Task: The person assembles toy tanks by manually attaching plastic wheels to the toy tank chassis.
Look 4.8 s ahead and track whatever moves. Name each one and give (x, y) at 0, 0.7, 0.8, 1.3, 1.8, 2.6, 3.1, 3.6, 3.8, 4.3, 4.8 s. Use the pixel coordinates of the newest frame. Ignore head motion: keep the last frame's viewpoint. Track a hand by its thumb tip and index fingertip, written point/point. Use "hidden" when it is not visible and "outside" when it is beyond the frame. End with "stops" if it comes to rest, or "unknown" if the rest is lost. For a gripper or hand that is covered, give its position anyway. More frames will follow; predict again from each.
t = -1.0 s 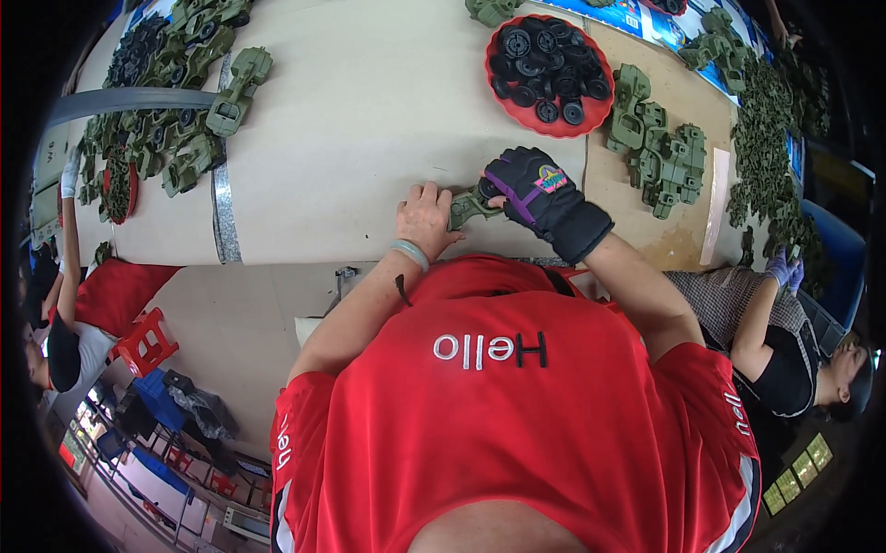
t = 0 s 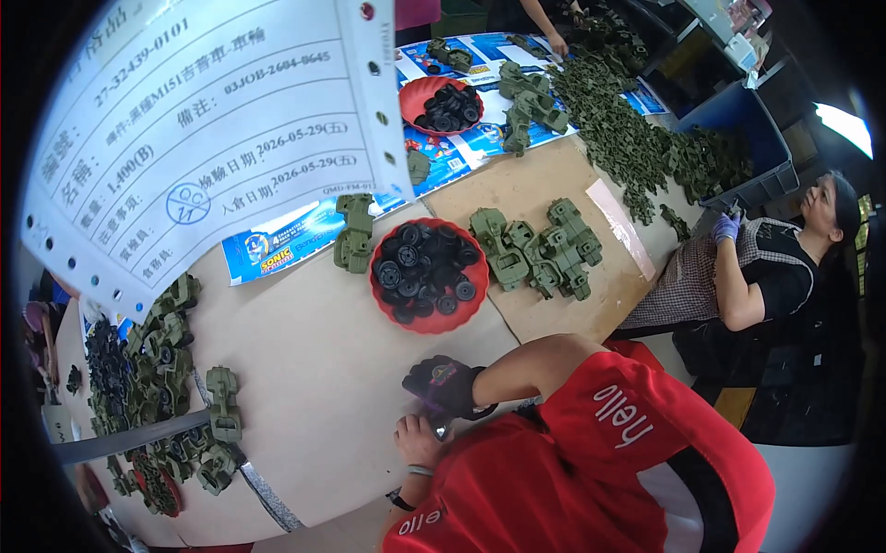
green toy vehicle chassis: (435, 419) (428, 409) (428, 408) (422, 387) (419, 392) (419, 385) (422, 406) (421, 409) (418, 403) (417, 391) (431, 398)
black plastic wheel: hidden hidden hidden hidden (453, 355) (432, 376) hidden hidden hidden (391, 379) (396, 401)
left hand: (451, 430)/(424, 419) (431, 415)/(408, 403) (413, 411)/(401, 407) (438, 425)/(418, 395) (420, 420)/(400, 396) (431, 412)/(404, 386) (433, 414)/(411, 396) (432, 415)/(406, 393) (432, 416)/(402, 394) (420, 418)/(375, 408) (423, 422)/(407, 387)
right hand: (418, 389)/(410, 380) (411, 381)/(402, 373) (422, 339)/(413, 326) (466, 295)/(460, 280) (463, 364)/(447, 346) (440, 383)/(422, 359) (403, 390)/(396, 383) (403, 369)/(401, 361) (400, 372)/(397, 360) (448, 305)/(446, 288) (481, 358)/(470, 353)

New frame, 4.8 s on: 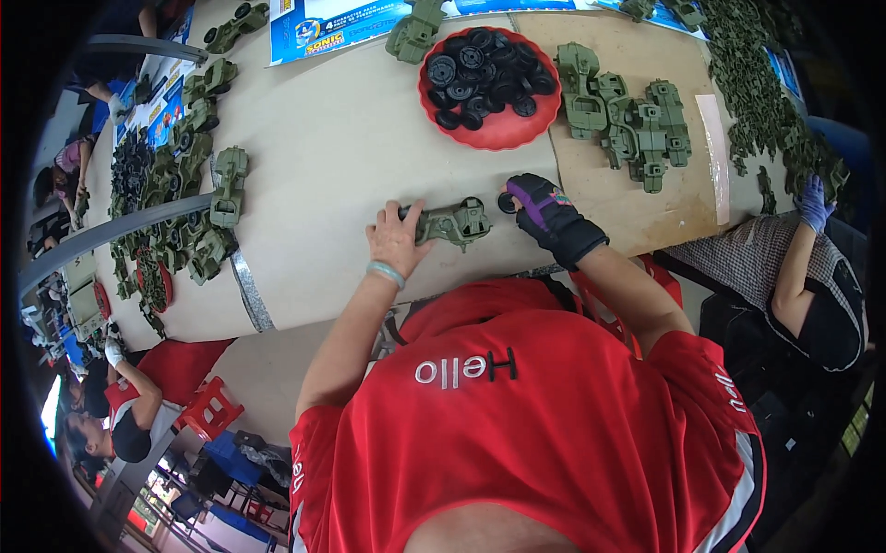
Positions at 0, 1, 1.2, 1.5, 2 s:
green toy vehicle chassis: (446, 224) (453, 232) (455, 238) (452, 242) (449, 234)
black plastic wheel: (508, 202) (472, 215) hidden hidden hidden
left hand: (428, 247)/(424, 202) (449, 252)/(429, 224) (451, 254)/(431, 227) (454, 256)/(431, 230) (448, 250)/(428, 225)
right hand: (516, 199)/(506, 189) (486, 229)/(467, 203) (454, 204)/(439, 183) (447, 211)/(442, 196) (443, 205)/(434, 193)

